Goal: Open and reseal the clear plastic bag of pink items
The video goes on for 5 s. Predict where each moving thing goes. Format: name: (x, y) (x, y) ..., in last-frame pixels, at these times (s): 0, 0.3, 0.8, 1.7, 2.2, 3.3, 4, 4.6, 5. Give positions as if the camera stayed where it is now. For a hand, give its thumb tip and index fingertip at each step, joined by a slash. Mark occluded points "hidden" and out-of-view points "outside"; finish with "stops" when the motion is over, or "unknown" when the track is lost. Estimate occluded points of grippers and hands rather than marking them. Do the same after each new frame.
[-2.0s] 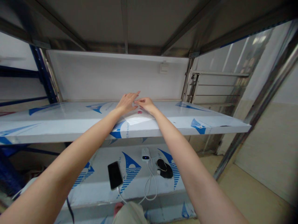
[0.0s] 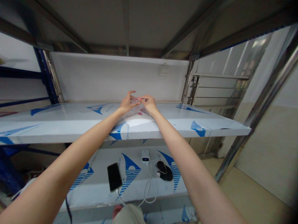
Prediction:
right hand: (139, 98)/(137, 98) (143, 103)/(141, 103) (139, 112)/(141, 112) unknown

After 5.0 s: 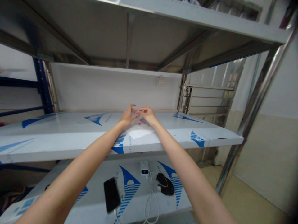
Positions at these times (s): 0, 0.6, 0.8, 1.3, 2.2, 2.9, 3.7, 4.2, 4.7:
left hand: (139, 116)/(137, 106) (137, 114)/(133, 106) (137, 114)/(134, 106) (139, 115)/(136, 107) (136, 113)/(132, 105) (138, 115)/(135, 106) (138, 111)/(134, 103) (135, 109)/(133, 104) (137, 110)/(136, 112)
right hand: (138, 110)/(136, 110) (144, 121)/(143, 121) (144, 123)/(143, 123) (140, 111)/(139, 111) (142, 117)/(141, 117) (140, 111)/(140, 111) (141, 109)/(140, 110) unknown

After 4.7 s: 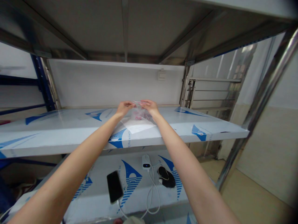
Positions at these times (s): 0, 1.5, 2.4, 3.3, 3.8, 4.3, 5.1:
clear plastic bag of pink items: (137, 109) (138, 113) (145, 113) (146, 113) (156, 117) stops
clear plastic bag of pink items: hidden hidden (101, 114) (102, 113) (132, 104) (131, 101) (133, 105)
left hand: (137, 104)/(135, 106) (137, 106)/(136, 107) (108, 118)/(104, 108) (104, 110)/(102, 112) (132, 98)/(133, 98) (134, 103)/(133, 104) (136, 107)/(132, 110)
right hand: (141, 105)/(140, 102) (138, 107)/(141, 104) (147, 111)/(148, 112) (146, 110)/(143, 111) (131, 95)/(129, 99) (133, 100)/(132, 102) (134, 104)/(133, 108)

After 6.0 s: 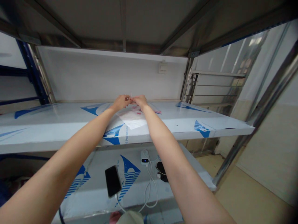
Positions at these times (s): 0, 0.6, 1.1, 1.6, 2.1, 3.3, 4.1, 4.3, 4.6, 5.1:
left hand: (132, 101)/(131, 104) (133, 99)/(131, 93) (134, 102)/(132, 94) (135, 101)/(132, 97) (135, 100)/(132, 98) (140, 100)/(138, 99) stops
right hand: (131, 98)/(130, 100) (133, 98)/(132, 101) (132, 98)/(133, 102) (141, 96)/(141, 95) (141, 114)/(140, 113) (146, 100)/(144, 100) (144, 97)/(143, 98) (140, 96)/(140, 97) (146, 98)/(144, 100) (143, 102)/(142, 102)

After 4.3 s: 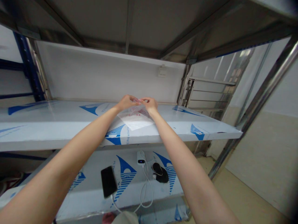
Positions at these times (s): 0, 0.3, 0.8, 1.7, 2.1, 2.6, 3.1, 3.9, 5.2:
clear plastic bag of pink items: (136, 103) (135, 102) (135, 103) (132, 102) (136, 104) (136, 105) (137, 105) (137, 106) (157, 99)
left hand: (142, 104)/(140, 103) (140, 102)/(138, 101) (140, 103)/(138, 102) (138, 102)/(136, 100) (141, 106)/(139, 104) (139, 106)/(138, 102) (135, 97)/(132, 98) (137, 99)/(135, 101) (130, 97)/(131, 92)
right hand: (141, 99)/(140, 99) (146, 100)/(144, 102) (143, 104)/(142, 104) (138, 114)/(136, 114) (140, 100)/(139, 99) (136, 102)/(136, 103) (140, 98)/(141, 99) (140, 101)/(146, 96) (157, 97)/(156, 99)

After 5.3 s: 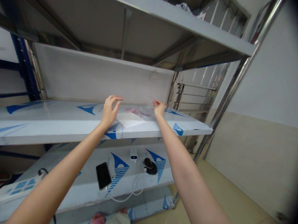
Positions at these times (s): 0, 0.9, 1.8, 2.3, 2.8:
clear plastic bag of pink items: (148, 103) (141, 114) stops
left hand: (121, 103)/(124, 102) (111, 220)/(115, 217) outside outside outside

